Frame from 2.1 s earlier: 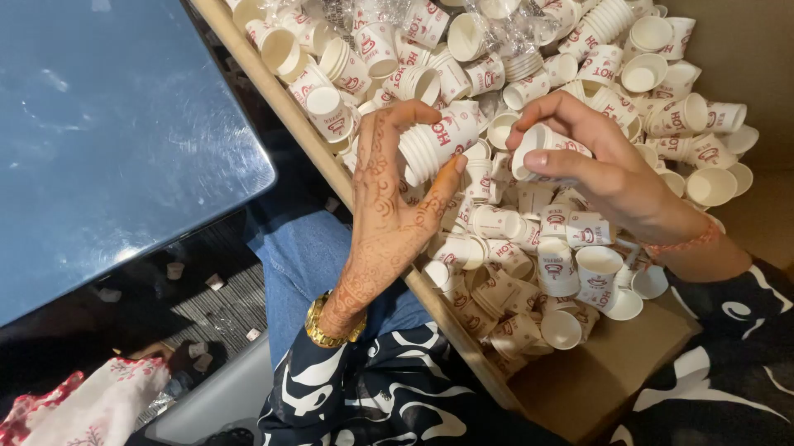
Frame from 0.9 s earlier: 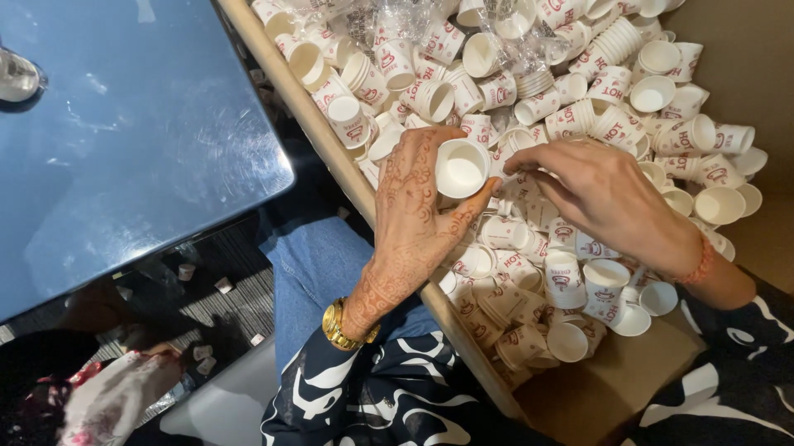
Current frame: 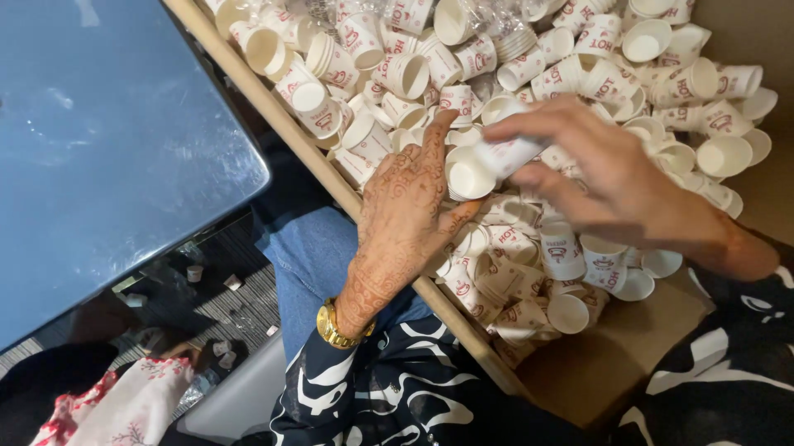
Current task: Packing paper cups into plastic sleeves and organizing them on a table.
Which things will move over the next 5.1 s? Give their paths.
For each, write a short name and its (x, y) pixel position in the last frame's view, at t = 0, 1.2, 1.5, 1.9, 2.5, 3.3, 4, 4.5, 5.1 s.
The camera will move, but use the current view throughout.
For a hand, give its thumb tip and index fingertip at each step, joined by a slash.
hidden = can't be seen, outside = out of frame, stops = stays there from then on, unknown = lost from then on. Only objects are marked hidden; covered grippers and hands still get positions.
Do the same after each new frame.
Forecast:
tall stack of nested paper cups: (469, 173) (464, 161) (459, 161) (474, 166) (468, 148) (448, 132) (452, 148) (458, 146) (456, 154)
white paper cup with red print: hidden (532, 102) (518, 134) (489, 153) hidden hidden hidden hidden hidden
white paper cup with red print: hidden hidden hidden hidden (508, 161) (455, 114) hidden hidden hidden
left hand: (479, 207)/(444, 109) (471, 198)/(446, 131) (469, 196)/(446, 132) (484, 197)/(461, 125) (484, 170)/(457, 104) (460, 156)/(422, 97) (458, 175)/(452, 107) (471, 179)/(460, 102) (468, 188)/(452, 113)
right hand: (511, 180)/(493, 132) (525, 138)/(553, 123) (515, 172)/(559, 138) (500, 202)/(477, 153) (509, 176)/(522, 140) (477, 182)/(474, 113) (555, 99)/(552, 74) (528, 124)/(534, 64) (573, 103)/(557, 81)

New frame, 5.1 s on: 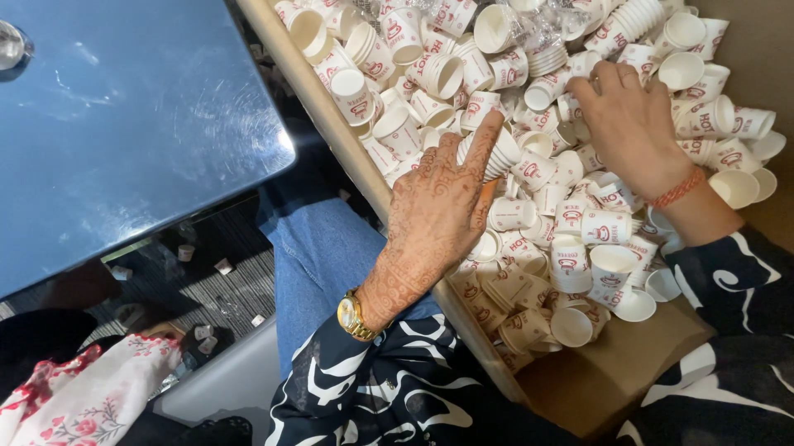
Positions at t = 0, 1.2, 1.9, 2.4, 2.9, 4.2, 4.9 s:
tall stack of nested paper cups: (491, 152) (490, 157) (506, 182) (505, 165) (508, 152) (506, 156) (495, 145)
short stack of paper cups: hidden (554, 131) (549, 178) (586, 126) (576, 137) hidden hidden
left hand: (498, 188)/(493, 111) (495, 191)/(490, 117) (533, 217)/(528, 133) (516, 197)/(508, 124) (522, 189)/(509, 111) (524, 208)/(488, 132) (494, 187)/(485, 133)
right hand: (598, 118)/(586, 95) (552, 157)/(592, 103) (555, 206)/(555, 153) (593, 144)/(615, 93) (583, 164)/(608, 114) (515, 222)/(546, 131) (554, 159)/(569, 146)

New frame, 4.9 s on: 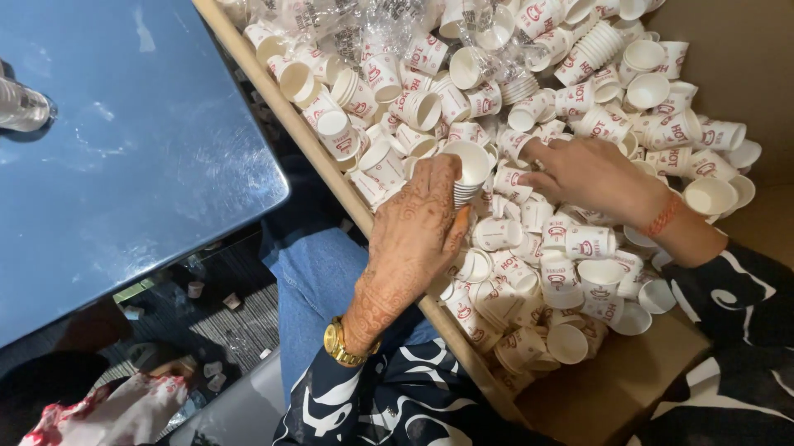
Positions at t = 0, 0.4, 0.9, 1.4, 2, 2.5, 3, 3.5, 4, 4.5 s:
tall stack of nested paper cups: (464, 173) (472, 182) (473, 194) (470, 187) stops
white paper cup with red print: (516, 146) (508, 132) hidden hidden hidden hidden hidden hidden hidden hidden
white paper cup with red print: hidden hidden hidden hidden hidden (506, 179) (515, 129) hidden hidden hidden
left hand: (467, 212)/(453, 164) (466, 222)/(459, 167) (469, 226)/(487, 149) (463, 227)/(458, 146) (465, 222)/(456, 147) (460, 225)/(456, 146) (460, 225)/(462, 144) (467, 231)/(474, 151) (462, 228)/(464, 155) (461, 226)/(464, 153)
right hand: (529, 182)/(543, 169) (521, 158)/(523, 137) (497, 222)/(494, 205) (510, 161)/(509, 145) (520, 156)/(515, 117) (500, 199)/(510, 184) (531, 151)/(535, 135) (528, 163)/(506, 152) (512, 165)/(524, 136) (509, 179)/(490, 139)

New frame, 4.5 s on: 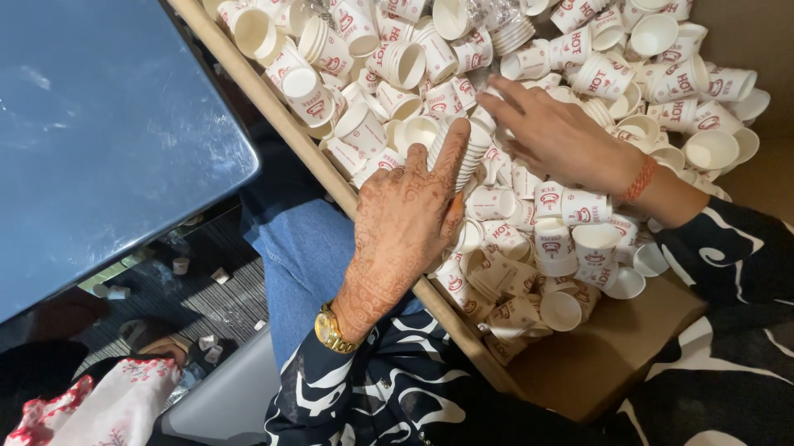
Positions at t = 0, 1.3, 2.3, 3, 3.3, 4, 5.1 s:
white paper cup with red print: hidden (500, 96) (491, 134) hidden hidden hidden hidden
left hand: (455, 199)/(458, 116) (456, 196)/(459, 111) (458, 202)/(464, 101) (452, 192)/(463, 106) (456, 197)/(465, 110) (457, 203)/(466, 116) (456, 199)/(457, 101)
right hand: (506, 142)/(486, 96) (512, 130)/(526, 82) (502, 158)/(501, 96) (518, 138)/(518, 118) (506, 118)/(528, 91) (523, 119)/(528, 91) (524, 94)/(516, 48)

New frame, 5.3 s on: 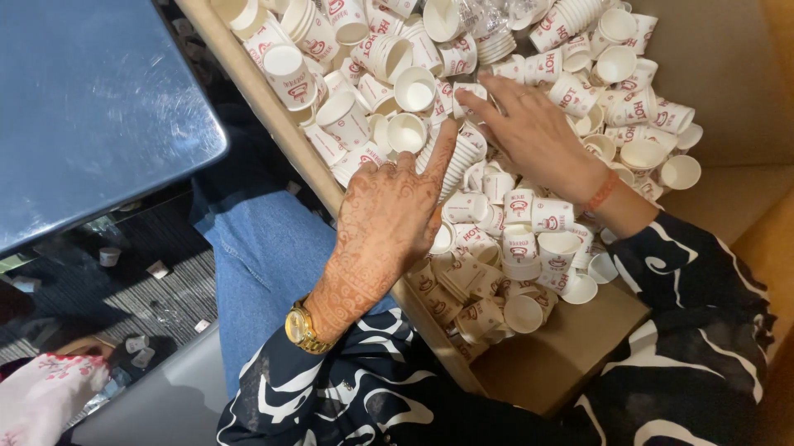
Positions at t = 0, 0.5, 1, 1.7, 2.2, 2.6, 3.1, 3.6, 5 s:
tall stack of nested paper cups: (455, 155) (452, 160) (453, 160) (452, 157) (459, 162) (458, 162) (463, 168) (469, 182) (460, 168)
white paper cup with red print: hidden (475, 120) (484, 138) hidden hidden hidden hidden hidden hidden
left hand: (431, 208)/(445, 118) (432, 208)/(447, 119) (415, 211)/(463, 109) (423, 208)/(455, 121) (417, 212)/(457, 109) (426, 207)/(453, 115) (412, 223)/(464, 107) (415, 226)/(483, 127) (415, 207)/(456, 124)
right hand: (482, 130)/(468, 92) (480, 143)/(488, 130) (483, 165)/(496, 184) (490, 148)/(510, 134) (535, 113)/(525, 115) (498, 126)/(510, 98) (523, 137)/(556, 70) (496, 200)/(474, 153) (485, 145)/(480, 116)

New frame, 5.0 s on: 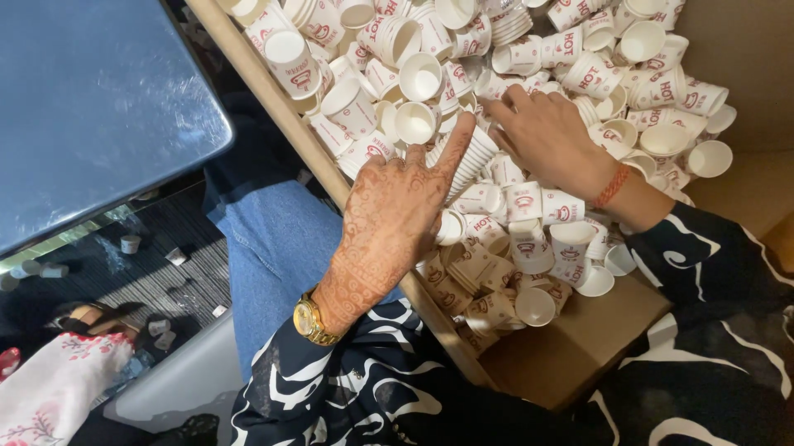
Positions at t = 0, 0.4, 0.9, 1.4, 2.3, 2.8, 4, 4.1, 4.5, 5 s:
tall stack of nested paper cups: (465, 157) (470, 166) (480, 167) (414, 77) (488, 131) (492, 140) (498, 138) (503, 142) (471, 109) (473, 110)
few nested paper cups: hidden hidden hidden hidden (548, 54) (590, 29) (567, 81) (536, 106) hidden hidden
left hand: (419, 198)/(459, 110) (424, 219)/(475, 113) (442, 211)/(494, 120) (437, 138)/(361, 91) (449, 187)/(484, 86) (448, 183)/(496, 96) (466, 186)/(514, 100) (454, 184)/(505, 93) (464, 174)/(448, 54) (460, 171)/(450, 63)
right hand: (493, 132)/(487, 102) (533, 101)/(518, 83) (507, 127)/(473, 100) (483, 125)/(457, 109) (553, 98)/(567, 70) (602, 81)/(617, 54) (594, 112)/(592, 88) (553, 139)/(539, 120) (558, 67)/(549, 38) (477, 152)/(485, 116)

